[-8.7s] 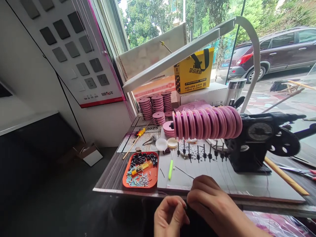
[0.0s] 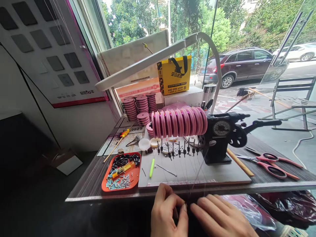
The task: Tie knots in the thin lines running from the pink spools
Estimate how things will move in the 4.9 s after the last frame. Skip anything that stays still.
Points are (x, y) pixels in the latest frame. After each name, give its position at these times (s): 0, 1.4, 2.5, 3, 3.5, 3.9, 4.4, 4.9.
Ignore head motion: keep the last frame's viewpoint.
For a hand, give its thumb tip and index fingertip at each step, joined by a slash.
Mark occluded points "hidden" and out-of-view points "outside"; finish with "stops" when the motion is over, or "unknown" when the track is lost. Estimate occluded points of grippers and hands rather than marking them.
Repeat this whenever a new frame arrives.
thin line with small black stopper: (188, 205) (192, 209) (193, 211) (182, 195) (181, 190) (187, 200) stops
left hand: (184, 206)/(187, 214) (191, 215)/(194, 213) (192, 214)/(194, 223) (192, 198)/(189, 209) (179, 197)/(189, 197) (187, 205)/(187, 207) (187, 205)/(188, 209) (185, 203)/(189, 210)
right hand: (203, 213)/(191, 212) (199, 223)/(194, 228) (191, 226)/outside (183, 193)/(188, 200) (180, 176)/(186, 184) (193, 201)/(192, 210) (192, 218)/(193, 228) (186, 199)/(185, 203)

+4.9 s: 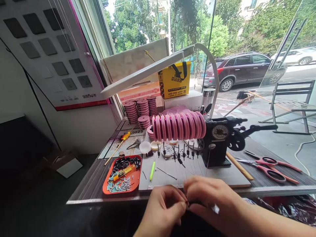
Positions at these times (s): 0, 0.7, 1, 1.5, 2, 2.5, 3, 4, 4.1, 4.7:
thin line with small black stopper: (188, 204) (187, 205) (179, 189) (187, 202) (184, 208) (185, 212) (189, 213) (196, 220) stops
left hand: (185, 205)/(189, 212) (188, 208)/(188, 212) (177, 205)/(191, 202) (184, 207)/(183, 202) (188, 209)/(192, 215) (191, 210)/(183, 212) (192, 215)/(185, 214) (196, 230)/(194, 222) (197, 231)/(195, 224) (202, 233)/(193, 218)
right hand: (186, 201)/(185, 205) (191, 227)/(190, 235) (175, 180)/(179, 187) (191, 216)/(186, 219) (183, 208)/(188, 222) (185, 207)/(188, 217) (188, 207)/(191, 215) (197, 216)/(200, 223) (198, 217)/(201, 224) (207, 232)/(208, 235)

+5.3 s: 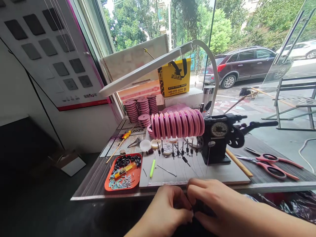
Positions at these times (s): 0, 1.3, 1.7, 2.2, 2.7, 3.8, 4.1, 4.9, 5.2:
thin line with small black stopper: (193, 211) (186, 200) (185, 195) (184, 197) stops
left hand: (191, 220)/(188, 211) (178, 216)/(185, 204) (177, 208)/(182, 196) (180, 211)/(179, 195) (176, 199)/(173, 186) (175, 208)/(191, 217) (171, 205)/(189, 215) (171, 206)/(187, 211) (174, 205)/(191, 215)
right hand: (203, 212)/(196, 213) (193, 203)/(194, 215) (194, 203)/(194, 214) (190, 196)/(192, 209) (190, 195)/(190, 205) (190, 195)/(189, 200) (190, 196)/(189, 201) (190, 195)/(190, 203) (190, 197)/(191, 204)

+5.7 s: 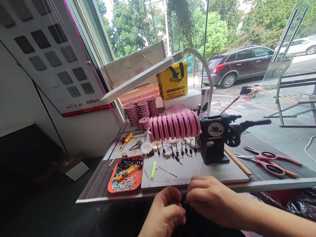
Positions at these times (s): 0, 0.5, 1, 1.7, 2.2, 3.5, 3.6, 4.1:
thin line with small black stopper: (186, 203) (187, 203) (188, 200) (188, 193) (188, 189) (194, 198) (194, 197) (192, 195)
left hand: (182, 212)/(179, 198) (188, 214)/(182, 198) (190, 213)/(186, 202) (190, 202)/(193, 204) (193, 199)/(193, 204) (194, 199)/(195, 204) (192, 197)/(194, 203) (191, 198)/(197, 206)
right hand: (191, 198)/(193, 212) (191, 201)/(193, 214) (193, 202)/(196, 213) (192, 194)/(193, 204) (191, 195)/(195, 204) unknown

